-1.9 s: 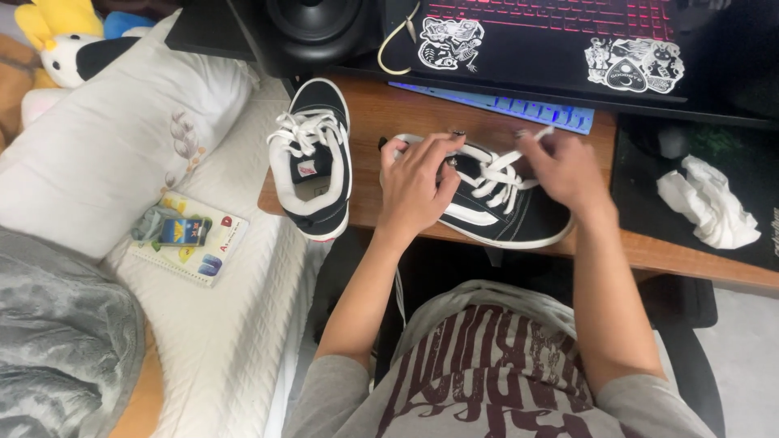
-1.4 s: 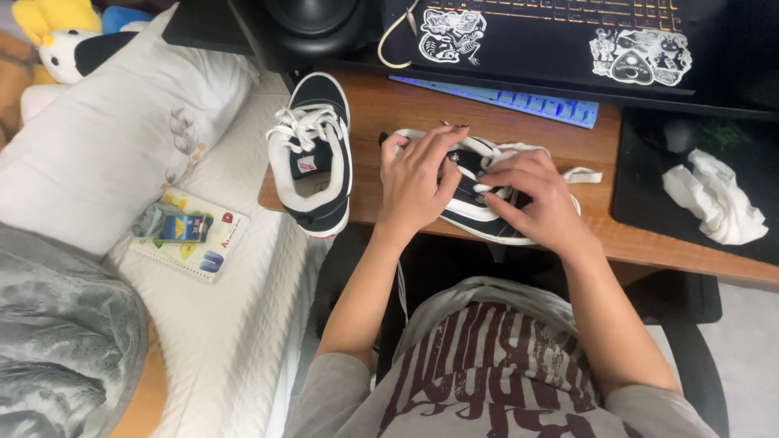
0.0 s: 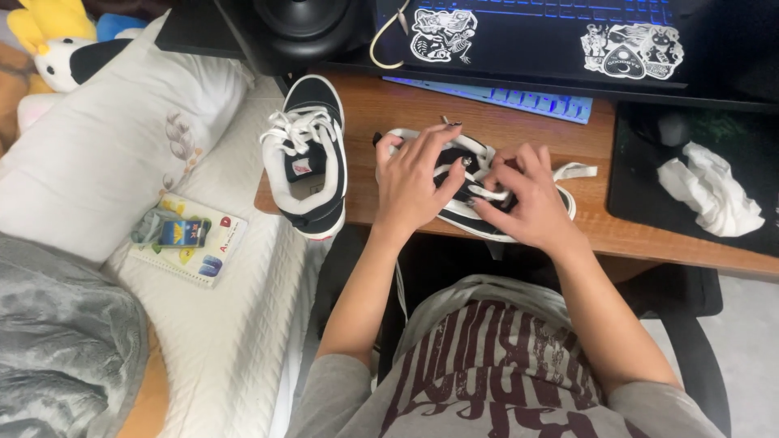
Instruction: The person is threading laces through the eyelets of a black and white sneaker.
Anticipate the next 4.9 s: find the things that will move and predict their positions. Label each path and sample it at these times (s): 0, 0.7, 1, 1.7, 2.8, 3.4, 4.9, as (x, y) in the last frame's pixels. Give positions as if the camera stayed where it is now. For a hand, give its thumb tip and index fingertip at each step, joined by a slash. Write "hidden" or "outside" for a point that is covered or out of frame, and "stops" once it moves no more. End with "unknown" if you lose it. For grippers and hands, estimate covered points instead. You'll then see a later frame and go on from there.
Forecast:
white shoelace: (489, 191) (490, 191) (498, 192) (508, 193) (515, 194) (522, 192) (536, 181)
right hand: (474, 201)/(492, 195) (471, 201)/(489, 191) (475, 192)/(488, 197) (479, 194)/(493, 199) (468, 192)/(484, 192) (470, 191)/(484, 192) (489, 188)/(502, 195)

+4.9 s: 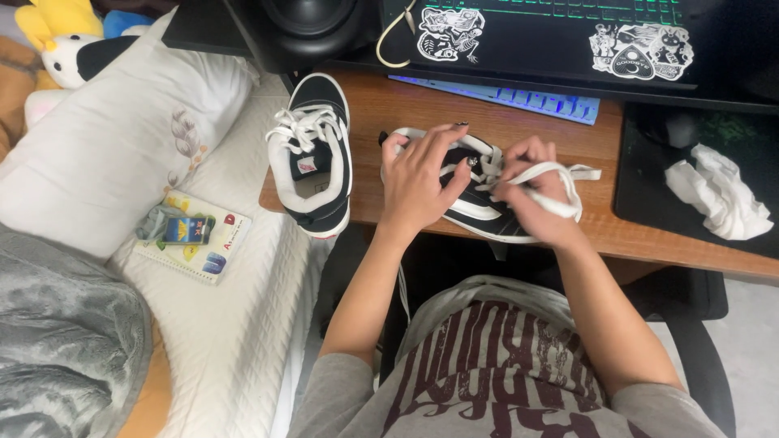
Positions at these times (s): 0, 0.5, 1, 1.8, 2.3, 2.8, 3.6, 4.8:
white shoelace: (542, 183) (539, 181) (538, 180) (541, 180) (548, 178) (571, 169) (588, 174) (585, 172)
right hand: (494, 189)/(507, 196) (484, 191)/(494, 195) (480, 190)/(490, 190) (499, 189)/(511, 195) (509, 182)/(522, 191) (567, 172)/(565, 167) (482, 159)/(483, 144) (502, 154)/(497, 147)

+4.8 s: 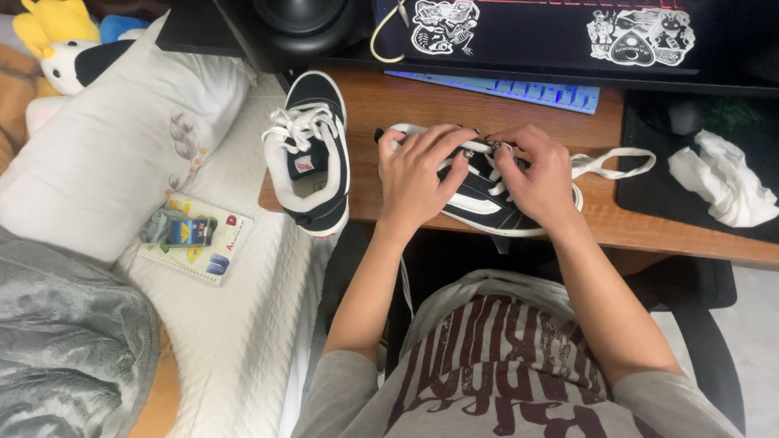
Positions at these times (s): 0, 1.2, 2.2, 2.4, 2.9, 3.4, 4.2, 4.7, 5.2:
white shoelace: (584, 164) (512, 146) (517, 147) (513, 149) (518, 138) (532, 134) (536, 136) (548, 134) (557, 132)
right hand: (499, 148)/(494, 141) (506, 145)/(503, 136) (502, 145)/(496, 138) (492, 152)/(488, 144) (509, 141)/(508, 133) (527, 137)/(523, 137) (500, 144)/(498, 137) (527, 139)/(519, 142) (529, 137)/(520, 135)

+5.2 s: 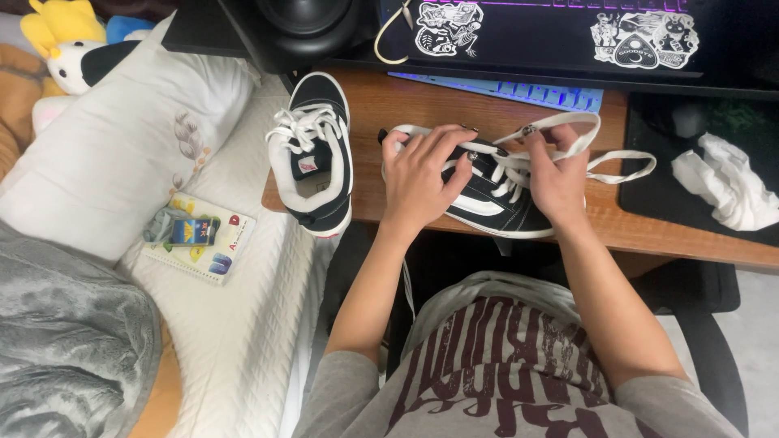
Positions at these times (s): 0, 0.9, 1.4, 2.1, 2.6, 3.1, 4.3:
white shoelace: (560, 134) (548, 138) (548, 138) (549, 138) (542, 139) (541, 136) (533, 160)
right hand: (532, 138)/(523, 136) (501, 150)/(498, 141) (500, 150)/(498, 143) (502, 144)/(504, 140) (496, 145)/(496, 136) (511, 133)/(505, 124) (511, 189)/(504, 168)

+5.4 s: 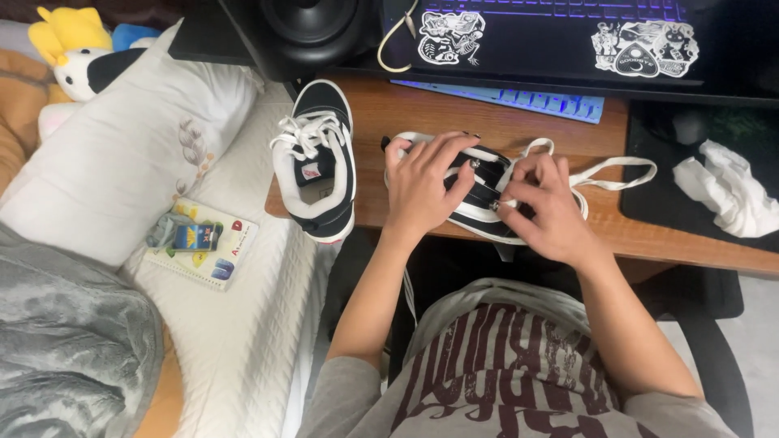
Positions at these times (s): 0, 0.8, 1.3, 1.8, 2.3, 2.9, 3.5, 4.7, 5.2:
white shoelace: (529, 176) (523, 200) (530, 201) (549, 190) (565, 190) (576, 201) (569, 211) (561, 214) (559, 215)
right hand: (497, 208)/(507, 207) (498, 211)/(521, 207) (505, 206)/(525, 205) (526, 192)/(538, 196) (521, 193)/(537, 201) (523, 190)/(542, 205) (520, 195)/(535, 208) (497, 201)/(512, 206) (490, 199)/(508, 206)

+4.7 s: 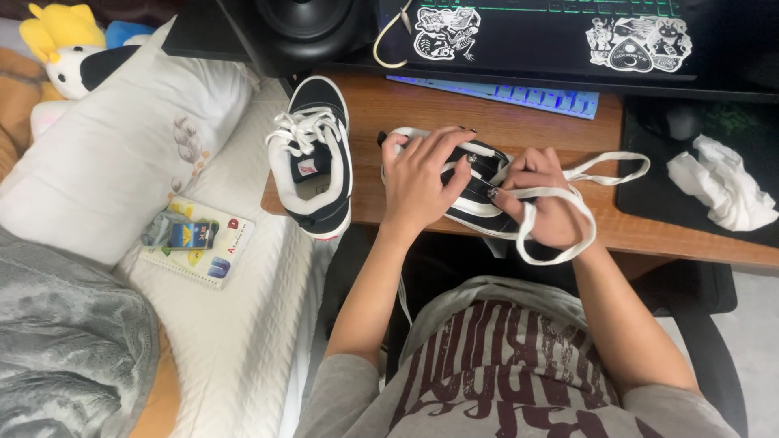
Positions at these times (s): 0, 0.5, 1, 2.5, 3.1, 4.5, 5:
white shoelace: (556, 209) (554, 210) (547, 216) (646, 166) (606, 177) (608, 184) (607, 183)
left hand: (467, 158)/(473, 137) (467, 158)/(473, 138) (467, 157)/(473, 137) (464, 157)/(471, 137) (463, 156)/(470, 138) (466, 157)/(467, 151) (467, 156)/(467, 153)
right hand: (492, 197)/(507, 202) (486, 195)/(503, 203) (489, 199)/(509, 201) (657, 142)/(657, 141) (549, 166)/(543, 144) (528, 159)/(530, 156) (519, 160)/(518, 155)

